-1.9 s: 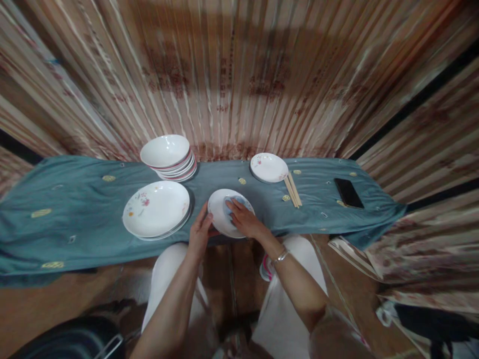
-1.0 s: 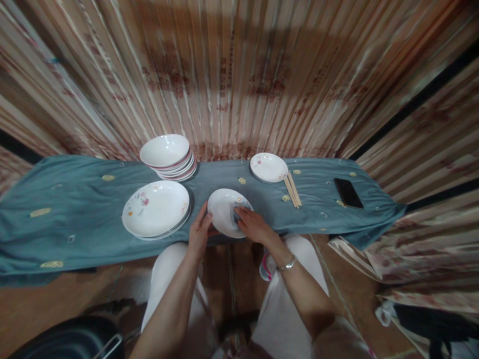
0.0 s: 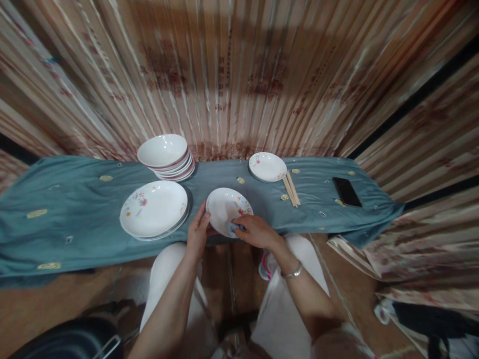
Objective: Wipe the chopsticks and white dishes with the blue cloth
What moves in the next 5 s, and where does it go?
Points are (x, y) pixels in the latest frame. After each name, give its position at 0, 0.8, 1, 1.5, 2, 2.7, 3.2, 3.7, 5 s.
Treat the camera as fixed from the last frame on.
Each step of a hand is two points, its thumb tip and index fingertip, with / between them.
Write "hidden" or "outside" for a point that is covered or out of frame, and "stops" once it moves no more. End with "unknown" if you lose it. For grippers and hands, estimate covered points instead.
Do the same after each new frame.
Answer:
light blue cloth: (234, 228) (218, 230) (215, 226) (213, 215) (213, 203) (235, 199) (248, 204) (255, 213) (224, 225)
right hand: (235, 231)/(230, 227) (220, 231)/(209, 223) (217, 226)/(206, 217) (214, 217)/(204, 203) (216, 206)/(209, 192) (237, 206)/(230, 194) (246, 213)/(240, 209) (249, 225)/(243, 223) (223, 229)/(216, 224)

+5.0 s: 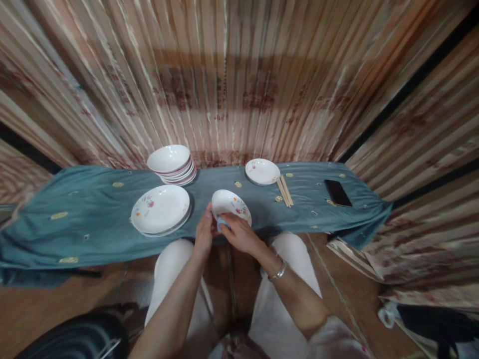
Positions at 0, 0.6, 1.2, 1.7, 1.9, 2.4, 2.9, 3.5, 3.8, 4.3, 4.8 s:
light blue cloth: (222, 221) (217, 215) (236, 222) (278, 194) (262, 187) (225, 194) (240, 194) (239, 195) (223, 194) (218, 199) (232, 188)
white floral dish: (231, 211) (232, 211) (235, 212) (241, 204) (233, 199) (231, 195) (227, 196) stops
left hand: (210, 210)/(211, 204) (215, 215)/(212, 206) (226, 224)/(227, 215) (235, 210)/(230, 212) (229, 202)/(223, 207) (219, 196)/(218, 196) (213, 195)/(213, 197) stops
right hand: (221, 225)/(215, 221) (218, 222)/(215, 219) (235, 224)/(229, 222) (283, 186)/(277, 182) (264, 191)/(261, 180) (224, 200)/(222, 184) (244, 191)/(243, 180) (237, 192)/(239, 177) (220, 202)/(220, 184) (213, 208)/(210, 192) (230, 192)/(228, 178)

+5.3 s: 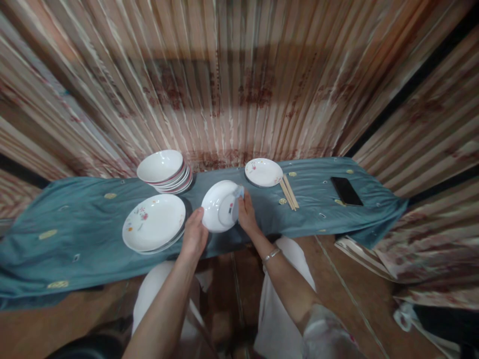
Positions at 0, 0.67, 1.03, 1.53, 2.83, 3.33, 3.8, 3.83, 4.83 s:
light blue cloth: (239, 195) (228, 209) (225, 222) (218, 226) (234, 196) (238, 206) (230, 220) (230, 221) (239, 201)
right hand: (241, 197)/(240, 187) (229, 215)/(234, 205) (220, 236)/(232, 215) (213, 246)/(214, 221) (228, 208)/(233, 188) (229, 217)/(227, 214) (221, 237)/(224, 215) (221, 238)/(224, 215) (228, 212)/(228, 205)

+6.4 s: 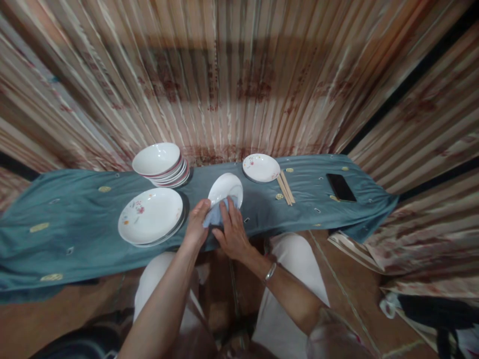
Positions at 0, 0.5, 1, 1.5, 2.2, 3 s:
light blue cloth: (217, 212) (232, 192) (239, 193) (243, 204) (238, 230) (263, 247)
white floral dish: (225, 197) (225, 199) (224, 199) (225, 199) (237, 203) (247, 215)
left hand: (213, 199)/(212, 203) (214, 201)/(215, 205) (213, 200)/(215, 204) (213, 200)/(214, 203) (228, 208)/(230, 216) (255, 233)/(261, 237)
right hand: (213, 230)/(222, 203) (227, 204)/(236, 183) (235, 197)/(241, 184) (235, 206)/(234, 200) (238, 217)/(229, 218) (261, 220)/(259, 231)

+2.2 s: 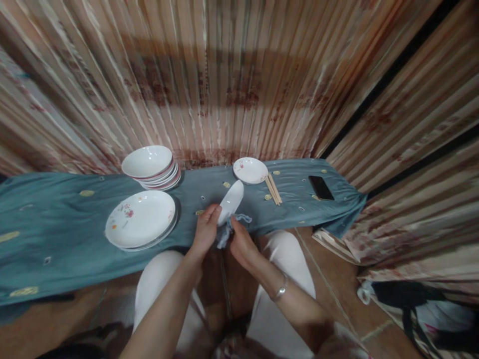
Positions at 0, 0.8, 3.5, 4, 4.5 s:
light blue cloth: (231, 228) (255, 244) (185, 199) (178, 197) (199, 200)
white floral dish: (230, 203) (239, 214) (250, 169) stops
white floral dish: (141, 219) (141, 219) (139, 220) (142, 222) (151, 222)
left hand: (221, 208)/(223, 215) (247, 232)/(252, 235) (163, 207)/(135, 201) unknown
right hand: (231, 217)/(222, 218) (252, 219)/(251, 229) (170, 209)/(181, 212) (174, 212)/(180, 211) (193, 211)/(194, 214)

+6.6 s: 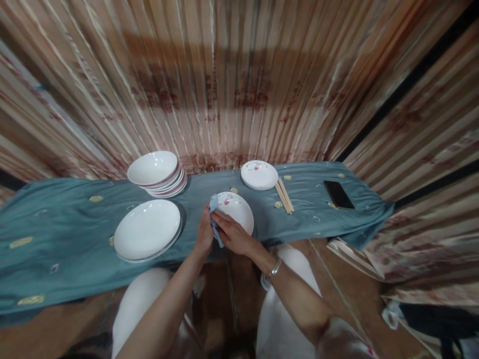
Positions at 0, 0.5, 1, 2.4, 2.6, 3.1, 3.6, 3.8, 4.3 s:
light blue cloth: (216, 217) (218, 201) (235, 207) (218, 227) (217, 220) (219, 202) (231, 205) (234, 215) (219, 234)
right hand: (219, 232)/(207, 213) (222, 215)/(217, 200) (239, 216)/(234, 205) (221, 237)/(209, 228) (223, 235)/(208, 220) (219, 222)/(215, 206) (231, 220)/(229, 206) (235, 228)/(230, 217) (225, 239)/(216, 235)

